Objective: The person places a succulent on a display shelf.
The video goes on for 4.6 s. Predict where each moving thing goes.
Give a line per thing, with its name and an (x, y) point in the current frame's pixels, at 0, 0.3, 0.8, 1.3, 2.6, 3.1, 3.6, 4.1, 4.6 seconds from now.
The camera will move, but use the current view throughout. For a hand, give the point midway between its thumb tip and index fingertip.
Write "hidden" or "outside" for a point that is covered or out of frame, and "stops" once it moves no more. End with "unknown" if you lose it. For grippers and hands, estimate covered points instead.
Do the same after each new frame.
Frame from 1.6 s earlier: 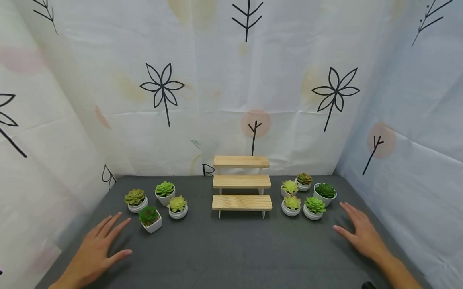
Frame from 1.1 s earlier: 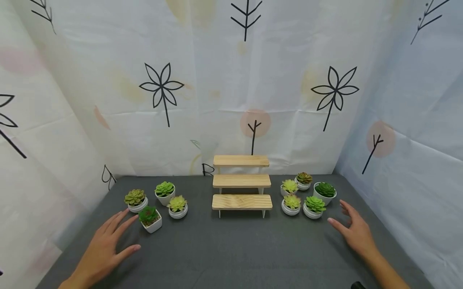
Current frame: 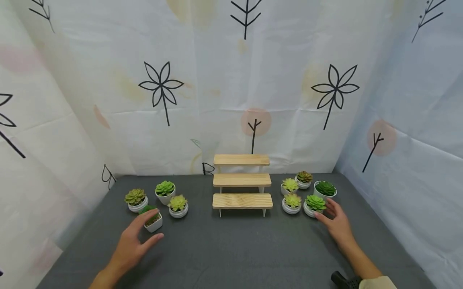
bright green succulent in round ribbed white pot: (315, 206) (315, 206) (315, 205) (314, 204) (313, 196) (308, 191) (303, 183) (297, 172) (289, 161)
left hand: (158, 224) (166, 222) (179, 220) (192, 216) (210, 208) (211, 203) stops
right hand: (321, 206) (318, 206) (316, 206) (315, 205) (315, 196) (309, 191) (304, 184) (297, 172) (288, 162)

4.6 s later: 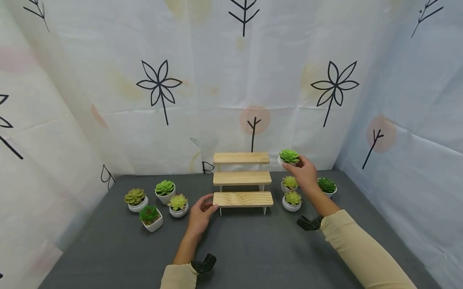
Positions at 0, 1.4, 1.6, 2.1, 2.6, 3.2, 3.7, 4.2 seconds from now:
bright green succulent in round ribbed white pot: (289, 159) (260, 150) (255, 150) (248, 150) stops
right hand: (288, 160) (260, 150) (256, 149) (249, 150) (246, 149) (251, 150) (260, 166) (271, 184)

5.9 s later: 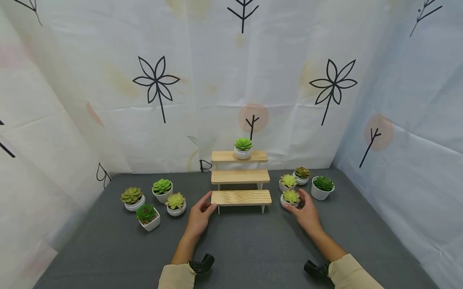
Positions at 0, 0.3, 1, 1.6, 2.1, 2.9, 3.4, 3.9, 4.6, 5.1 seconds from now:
yellow-green succulent in round ribbed white pot: (290, 199) (290, 199) (290, 200) (291, 200) (292, 192) (285, 168) (278, 156) (272, 151) (266, 148) (263, 148)
right hand: (293, 198) (292, 198) (291, 200) (293, 201) (294, 192) (285, 168) (279, 157) (273, 151) (267, 148) (264, 149)

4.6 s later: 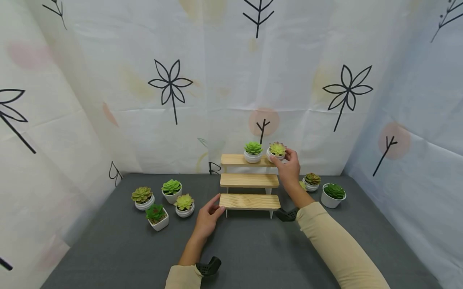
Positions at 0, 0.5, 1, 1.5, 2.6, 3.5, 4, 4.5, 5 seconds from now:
right hand: (278, 152) (274, 153) (274, 152) (280, 156) (297, 180) (305, 190) (305, 190) (303, 192) (301, 192)

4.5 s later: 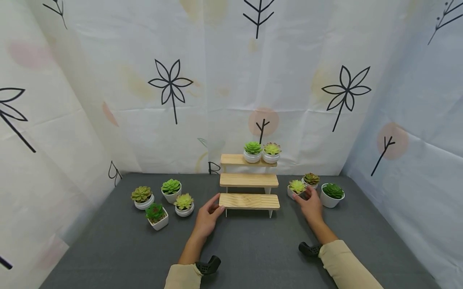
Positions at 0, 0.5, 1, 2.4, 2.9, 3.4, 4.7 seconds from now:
pale green succulent in angular white pot: (296, 189) (296, 189) (296, 190) (290, 176) (279, 175) (269, 175) (254, 174)
right hand: (302, 192) (300, 192) (301, 193) (292, 178) (282, 176) (272, 177) (258, 176)

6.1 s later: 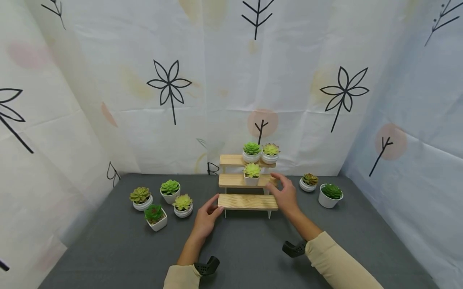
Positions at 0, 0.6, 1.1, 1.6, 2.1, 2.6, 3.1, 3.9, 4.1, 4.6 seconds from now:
dark green succulent in round white pot: (331, 195) (331, 195) (331, 195) (331, 195) (331, 195) (331, 195) (331, 194) (326, 195) (324, 196) (317, 196)
right hand: (268, 178) (288, 186) (300, 194) (314, 199) (331, 200) (341, 197) (338, 192) (331, 193) (329, 193) (322, 194)

